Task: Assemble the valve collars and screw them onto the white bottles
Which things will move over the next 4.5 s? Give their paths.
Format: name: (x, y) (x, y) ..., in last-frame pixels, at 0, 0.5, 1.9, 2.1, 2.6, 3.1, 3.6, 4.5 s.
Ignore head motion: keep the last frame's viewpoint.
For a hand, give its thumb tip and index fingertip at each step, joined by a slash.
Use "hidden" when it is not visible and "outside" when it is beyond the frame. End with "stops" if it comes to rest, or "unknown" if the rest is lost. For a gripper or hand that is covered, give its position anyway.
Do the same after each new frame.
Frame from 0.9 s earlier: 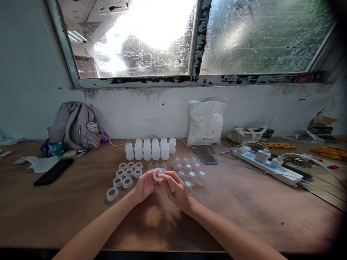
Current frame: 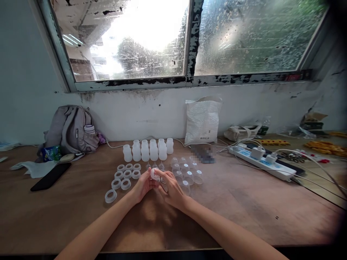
left hand: (150, 168)/(158, 174) (154, 172)/(157, 174) (156, 176)/(157, 177) (156, 176)/(156, 177) (156, 175)/(155, 178) (157, 176)/(159, 175) (156, 178)/(158, 174) (157, 181)/(158, 181)
right hand: (160, 185)/(154, 171) (160, 183)/(155, 171) (159, 181)/(159, 168) (160, 180)/(159, 168) (159, 180)/(159, 170) (161, 176)/(158, 171) (161, 175)/(159, 174) (159, 181)/(159, 180)

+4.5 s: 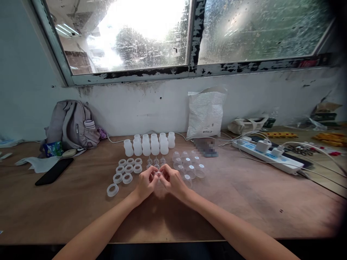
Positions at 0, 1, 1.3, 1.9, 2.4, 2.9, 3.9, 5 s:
white screw collar ring: (158, 174) (158, 173) (158, 173) (158, 174) (156, 175) (154, 175) (164, 167) (162, 166)
clear silicone nipple valve: (158, 173) (158, 172) (158, 173) (158, 174) (156, 174) (154, 173) (163, 163) (161, 162)
white plastic bottle: (128, 148) (128, 148) (128, 148) (128, 148) (128, 148) (128, 148) (128, 148) (135, 152)
left hand: (158, 175)/(159, 175) (157, 175)/(159, 170) (157, 174)/(159, 171) (157, 176)/(158, 174) (158, 176)/(157, 173) (153, 177)/(155, 173) (159, 172)/(158, 163) (136, 149)/(132, 141)
right hand: (161, 175)/(161, 174) (162, 175)/(161, 172) (161, 174)/(161, 171) (162, 175)/(160, 174) (161, 178)/(158, 174) (159, 182)/(156, 176) (170, 161)/(170, 165) (169, 162)/(168, 163)

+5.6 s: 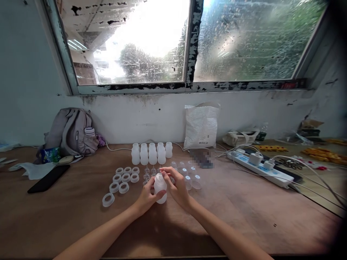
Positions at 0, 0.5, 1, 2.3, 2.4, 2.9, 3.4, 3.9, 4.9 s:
white plastic bottle: (160, 191) (160, 190) (161, 190) (149, 192) (152, 192) (156, 188) (155, 191) (155, 191) (159, 190)
left hand: (165, 189)/(163, 179) (164, 191)/(163, 179) (165, 199)/(164, 180) (148, 181)/(161, 190) (150, 182)/(162, 190) (161, 191)/(160, 185) (158, 186)/(159, 189) (161, 191)/(161, 186) (163, 191)/(164, 188)

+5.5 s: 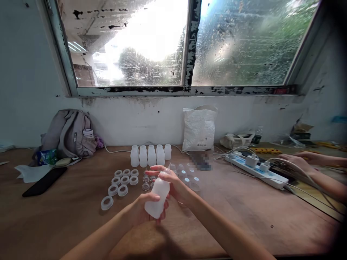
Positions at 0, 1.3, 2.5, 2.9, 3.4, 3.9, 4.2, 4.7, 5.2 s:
white screw collar ring: (164, 178) (154, 171) (163, 182) (164, 184) (166, 187) (167, 187) (164, 181) (168, 187) (172, 189)
clear silicone nipple valve: (165, 173) (155, 166) (166, 178) (166, 180) (169, 184) (170, 184) (168, 181) (173, 189) (177, 190)
white plastic bottle: (157, 199) (150, 182) (155, 196) (156, 198) (156, 199) (158, 197) (150, 180) (153, 184) (156, 188)
clear dome bottle cap: (183, 201) (179, 195) (167, 178) (168, 180) (171, 183) (171, 184) (170, 181) (175, 189) (178, 191)
left hand: (162, 196)/(169, 195) (158, 186)/(155, 181) (161, 202)/(162, 199) (162, 203)/(163, 200) (162, 206)/(163, 202) (163, 207)/(163, 202) (155, 182)/(150, 173) (157, 186)/(151, 178) (159, 191)/(153, 182)
right hand: (158, 173)/(152, 170) (180, 192)/(179, 188) (165, 168)/(176, 178) (168, 170)/(176, 181) (169, 174)/(177, 184) (172, 175)/(175, 184) (171, 175)/(169, 185) (174, 171)/(169, 182) (172, 173)/(171, 185)

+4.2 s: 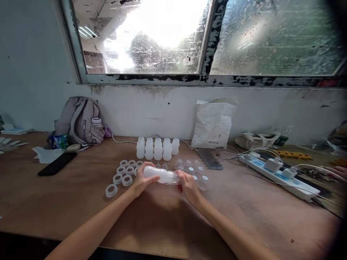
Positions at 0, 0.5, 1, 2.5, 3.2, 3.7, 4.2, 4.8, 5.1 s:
white screw collar ring: (170, 178) (175, 186) (178, 189) (131, 143) stops
clear silicone nipple valve: (175, 178) (181, 188) (184, 191) (131, 139) stops
white plastic bottle: (156, 175) (158, 181) (161, 185) (132, 150) stops
clear dome bottle cap: (177, 178) (182, 188) (186, 191) (131, 139) stops
white screw collar ring: (111, 191) (111, 191) (111, 191) (111, 191) (111, 191) (113, 190) (120, 171) (158, 173) (161, 181)
left hand: (160, 178)/(156, 168) (162, 182)/(156, 173) (164, 188)/(158, 177) (135, 153)/(130, 146) (135, 153)/(129, 144) (119, 184)/(119, 181) (122, 176)/(119, 166) (158, 174)/(159, 170) (159, 175)/(162, 171)
right hand: (178, 172)/(175, 182) (182, 168)/(175, 179) (180, 170)/(177, 183) (177, 171)/(174, 178) (163, 192)/(166, 200) (163, 194)/(165, 200) (170, 186)/(167, 181) (169, 180)/(166, 179) (167, 182)/(167, 182)

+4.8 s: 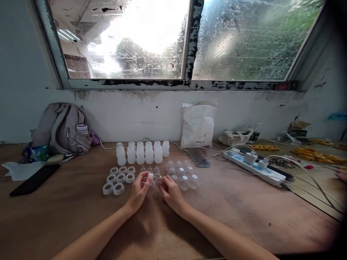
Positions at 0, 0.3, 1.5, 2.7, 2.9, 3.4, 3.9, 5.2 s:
white screw collar ring: (150, 178) (154, 185) (156, 187) (155, 189) stops
clear silicone nipple valve: (157, 181) (155, 185) (156, 188) (155, 190) stops
left hand: (150, 178)/(151, 174) (151, 180)/(154, 174) (158, 187)/(159, 181) (155, 186)/(157, 186) stops

